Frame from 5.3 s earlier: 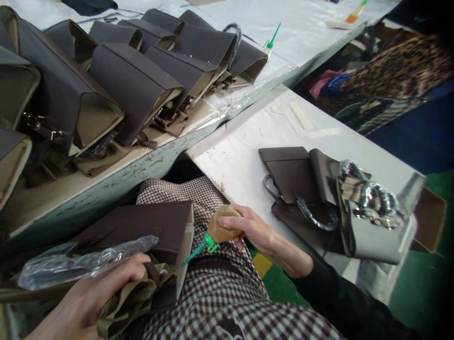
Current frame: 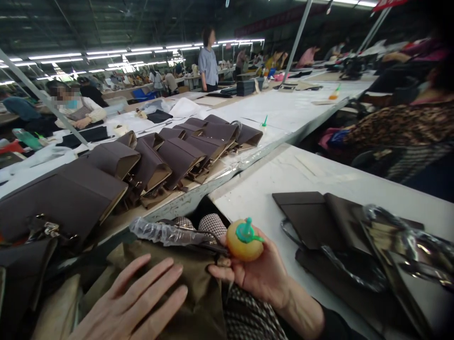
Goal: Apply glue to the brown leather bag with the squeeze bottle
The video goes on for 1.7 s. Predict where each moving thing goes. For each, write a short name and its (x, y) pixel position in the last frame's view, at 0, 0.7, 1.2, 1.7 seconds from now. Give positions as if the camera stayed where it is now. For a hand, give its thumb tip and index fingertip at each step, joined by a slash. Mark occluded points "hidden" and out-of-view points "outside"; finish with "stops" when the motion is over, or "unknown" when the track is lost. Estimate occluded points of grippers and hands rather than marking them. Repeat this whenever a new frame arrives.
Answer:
amber glue squeeze bottle with green nozzle: (245, 241) (254, 225) (253, 224) (247, 226)
brown leather bag with olive lining: (174, 279) (193, 248) (200, 235) (201, 237)
left hand: (143, 311)/(185, 301) (158, 277)/(195, 225) (176, 238)/(206, 225) (197, 261)/(209, 225)
right hand: (250, 224)/(228, 229) (263, 215)/(240, 219) (263, 214)/(240, 217) (256, 208)/(229, 220)

